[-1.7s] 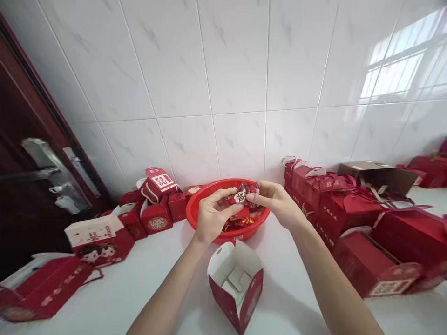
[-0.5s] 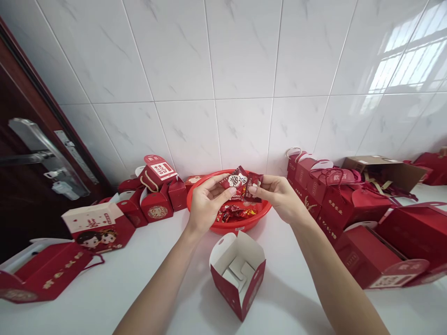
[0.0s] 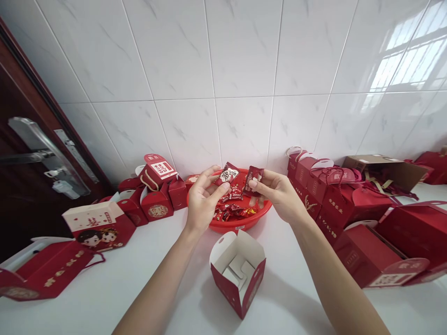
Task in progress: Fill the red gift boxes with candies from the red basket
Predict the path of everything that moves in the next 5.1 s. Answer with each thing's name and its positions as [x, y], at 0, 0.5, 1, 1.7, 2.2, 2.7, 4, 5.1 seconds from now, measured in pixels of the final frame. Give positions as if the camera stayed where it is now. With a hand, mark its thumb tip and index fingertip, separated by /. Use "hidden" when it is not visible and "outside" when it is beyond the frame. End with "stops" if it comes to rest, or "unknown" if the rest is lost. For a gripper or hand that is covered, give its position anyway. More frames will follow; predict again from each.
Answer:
dark red candy packets with white labels: [241, 178] [237, 184] [237, 186] [239, 185] [239, 185] [239, 186] [240, 185] [238, 191]
left hand: [230, 182]/[222, 167] [236, 186]/[239, 187] [237, 185]/[239, 189] [242, 193]/[239, 199] [240, 188]/[238, 197] [237, 188]/[236, 199] [235, 183]/[236, 199] [238, 190]/[240, 198]
right hand: [248, 181]/[247, 183] [237, 203]/[244, 204] [237, 204]/[245, 206] [238, 197]/[243, 198] [239, 195]/[241, 196] [238, 200]/[240, 197] [243, 185]/[242, 188] [238, 195]/[244, 200]

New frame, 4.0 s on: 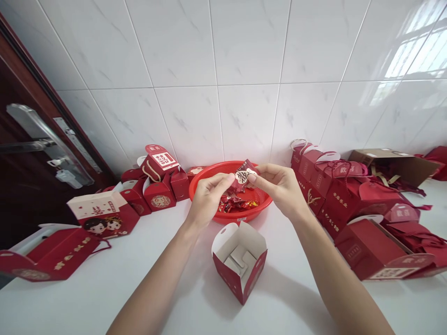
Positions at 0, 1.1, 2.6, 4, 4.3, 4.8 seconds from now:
left hand: [238, 173]/[239, 190] [241, 181]/[243, 189] [250, 191]/[249, 190] [244, 185]/[243, 196] [243, 184]/[242, 194] [243, 185]/[245, 189]
right hand: [247, 176]/[246, 179] [242, 186]/[248, 191] [244, 180]/[249, 190] [250, 174]/[254, 187] [243, 184]/[246, 185] [242, 188]/[243, 193]

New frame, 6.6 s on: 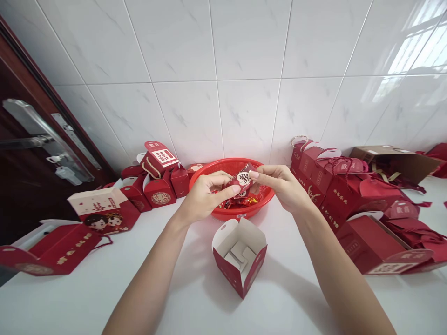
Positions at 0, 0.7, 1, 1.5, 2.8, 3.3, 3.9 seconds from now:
dark red candy packets with white labels: [243, 179] [242, 173] [245, 173] [243, 177] [276, 166] [281, 161] [264, 169]
orange-red wrapped candy: hidden hidden hidden hidden [220, 190] [225, 172] [238, 168]
left hand: [240, 186]/[242, 194] [237, 184]/[232, 191] [238, 184]/[235, 186] [234, 179]/[228, 156] [227, 197]/[222, 194] [231, 175]/[227, 174] [236, 175]/[236, 167]
right hand: [248, 173]/[250, 189] [249, 169]/[247, 183] [248, 170]/[246, 177] [249, 178]/[251, 168] [271, 167]/[285, 171] [271, 157]/[270, 161] [253, 172]/[252, 172]

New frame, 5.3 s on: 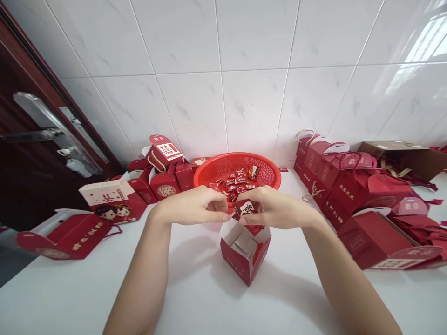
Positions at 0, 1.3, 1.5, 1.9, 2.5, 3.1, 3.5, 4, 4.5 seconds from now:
red gift box with gold emblem: [245, 251] [246, 248] [245, 248] [243, 248] [245, 249] [242, 253] [268, 247] outside [418, 218]
dark red candy packets with white labels: [246, 210] [242, 246] [242, 246] hidden hidden hidden hidden hidden hidden
left hand: [231, 217]/[225, 219] [227, 251]/[233, 225] [227, 246]/[235, 234] [232, 237]/[234, 220] [241, 241]/[243, 236] [235, 248]/[227, 238] [241, 241]/[243, 233] [236, 232]/[241, 210] [237, 234]/[242, 212]
right hand: [242, 223]/[236, 222] [263, 244]/[263, 219] [263, 249]/[262, 228] [258, 249]/[260, 242] [251, 250]/[260, 233] [230, 271]/[243, 239] [264, 263]/[267, 232] outside [401, 189]/[440, 198]

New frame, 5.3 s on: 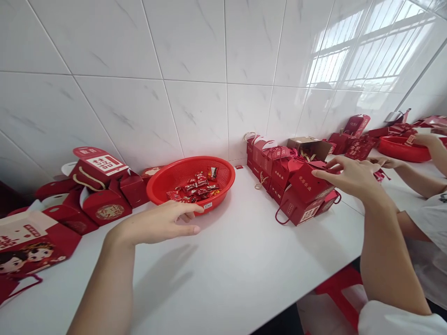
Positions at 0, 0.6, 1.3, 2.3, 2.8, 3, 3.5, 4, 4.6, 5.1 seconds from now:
red gift box with cord handles: [6, 288] [6, 288] [6, 288] [6, 288] [97, 287] [118, 287] [152, 287] [208, 254] [206, 254] [205, 259]
left hand: [200, 227]/[202, 210] [200, 227]/[203, 211] [200, 228]/[203, 211] [160, 166]/[161, 158] unknown
right hand: [313, 170]/[324, 171] [298, 176]/[313, 178] [298, 178]/[311, 180] [218, 277]/[206, 269] [227, 273]/[213, 266] [225, 278]/[210, 271] [223, 258]/[213, 246] [219, 234]/[222, 234] [233, 240]/[215, 241] [216, 264]/[206, 259]

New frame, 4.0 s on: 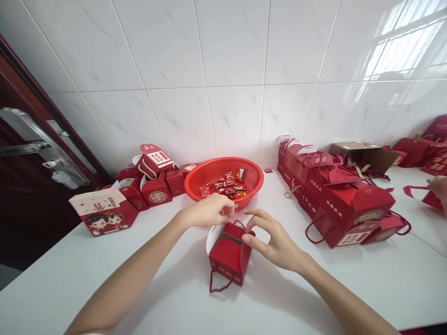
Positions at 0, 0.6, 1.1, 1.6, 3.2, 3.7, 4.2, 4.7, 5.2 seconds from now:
red gift box with cord handles: [230, 253] [228, 253] [227, 258] [219, 260] [221, 246] stops
handful of red wrapped candies: hidden hidden hidden hidden [224, 187] [229, 179] stops
left hand: [227, 218]/[228, 222] [228, 218]/[229, 220] [221, 241]/[226, 227] [204, 261]/[222, 228] [209, 197]/[210, 198] [221, 209]/[233, 194] [218, 198]/[223, 187] [225, 186]/[228, 184] [231, 171]/[232, 171]
right hand: [243, 236]/[245, 237] [256, 246]/[238, 242] [237, 266]/[228, 258] [230, 272]/[236, 259] [238, 223]/[242, 229] [232, 177]/[232, 178] [232, 178]/[233, 177] [232, 179]/[233, 178] [231, 176]/[232, 173]

